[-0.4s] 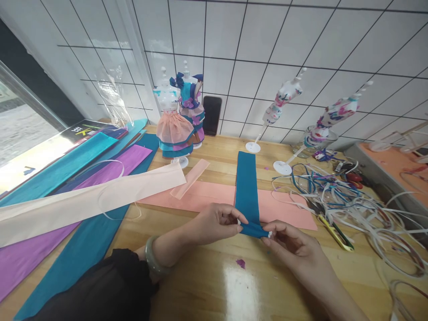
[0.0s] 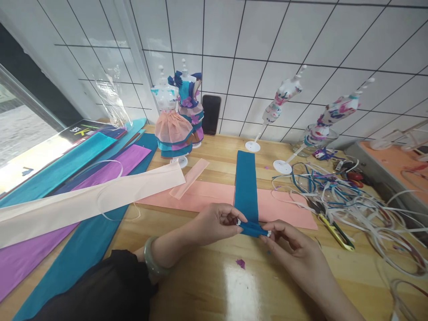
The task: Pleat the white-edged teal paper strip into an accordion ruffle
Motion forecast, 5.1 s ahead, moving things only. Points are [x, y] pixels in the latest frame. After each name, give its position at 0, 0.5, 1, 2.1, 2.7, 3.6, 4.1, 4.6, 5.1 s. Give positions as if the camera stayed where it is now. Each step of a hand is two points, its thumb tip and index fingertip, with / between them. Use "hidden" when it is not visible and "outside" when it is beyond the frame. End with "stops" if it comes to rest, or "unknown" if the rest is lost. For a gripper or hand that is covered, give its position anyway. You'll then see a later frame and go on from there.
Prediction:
left hand: [246, 233]/[248, 225] [246, 231]/[246, 221] [245, 223]/[245, 223] [248, 239]/[248, 233] [245, 230]/[244, 232] [245, 232]/[254, 226] [243, 228]/[252, 225] [242, 229]/[245, 231] [250, 240]/[249, 236]
right hand: [264, 237]/[262, 231] [264, 236]/[263, 231] [265, 237]/[264, 234] [266, 236]/[263, 236] [267, 237]/[263, 235] [265, 236]/[263, 235] [264, 237]/[262, 236] [265, 238]/[261, 237] [260, 243]/[254, 243]

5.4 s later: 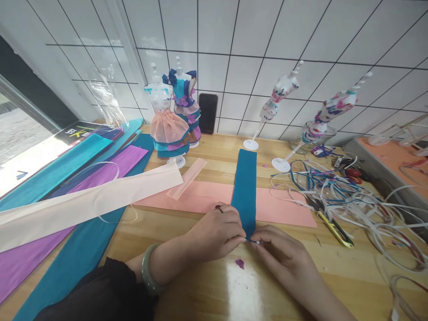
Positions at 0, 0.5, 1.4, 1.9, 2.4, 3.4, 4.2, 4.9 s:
left hand: [244, 235]/[244, 241] [245, 234]/[246, 234] [242, 234]/[244, 236] [242, 229]/[245, 225] [245, 239]/[249, 229] [244, 238]/[249, 240] [243, 238]/[248, 246] [240, 223]/[243, 225]
right hand: [257, 243]/[252, 245] [263, 240]/[258, 234] [262, 240]/[254, 235] [264, 237]/[258, 232] [265, 239]/[256, 231] [258, 246]/[251, 230] [260, 243]/[252, 243] [268, 240]/[266, 239]

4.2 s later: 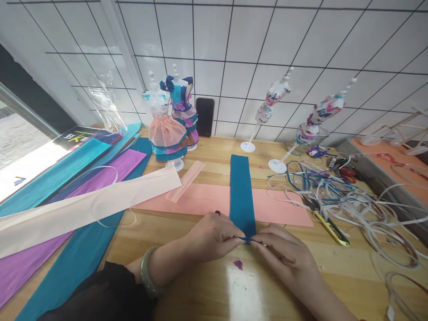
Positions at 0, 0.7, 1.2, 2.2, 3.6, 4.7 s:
white-edged teal paper strip: [242, 199] [239, 193] [239, 193] [242, 190] [237, 190] [236, 190]
left hand: [241, 239]/[247, 247] [238, 224]/[241, 226] [243, 241]/[247, 231] [253, 248]/[256, 220] [241, 223]/[244, 224] [241, 223]/[243, 224]
right hand: [258, 244]/[249, 244] [265, 241]/[263, 240] [254, 235]/[256, 253] [260, 245]/[252, 244] [261, 239]/[254, 225] [258, 237]/[251, 225]

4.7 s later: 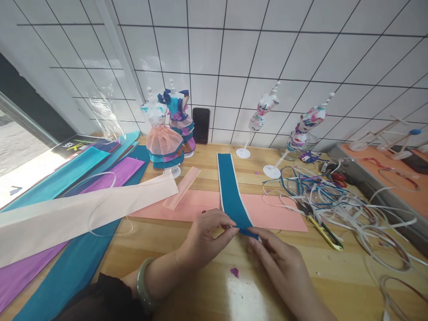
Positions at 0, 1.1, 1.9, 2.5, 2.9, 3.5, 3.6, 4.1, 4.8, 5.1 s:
white-edged teal paper strip: [231, 196] [241, 198] stops
right hand: [253, 243]/[247, 231] [255, 241]/[249, 232] [257, 240]/[252, 234] [256, 240]/[252, 232] [257, 240]/[252, 235] [255, 240]/[251, 233] [255, 240]/[251, 233] [257, 238]/[253, 234] stops

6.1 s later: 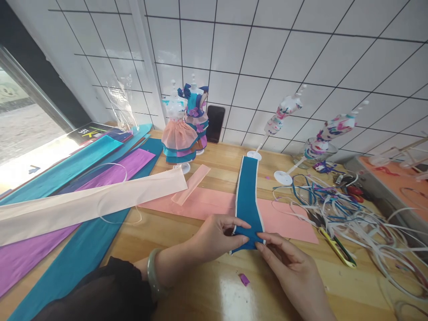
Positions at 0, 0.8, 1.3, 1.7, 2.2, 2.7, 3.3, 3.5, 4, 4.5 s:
left hand: [250, 240]/[251, 229] [250, 241]/[250, 235] [250, 241]/[249, 235] [250, 239]/[248, 236] [250, 240]/[248, 239] [249, 237]/[247, 235] [248, 238]/[245, 236] [248, 238]/[246, 236] [249, 237]/[245, 237] [249, 239]/[249, 232]
right hand: [260, 246]/[257, 239] [267, 248]/[255, 235] [269, 249]/[257, 237] [269, 250]/[257, 239] [267, 248]/[258, 244] [266, 244]/[262, 240] stops

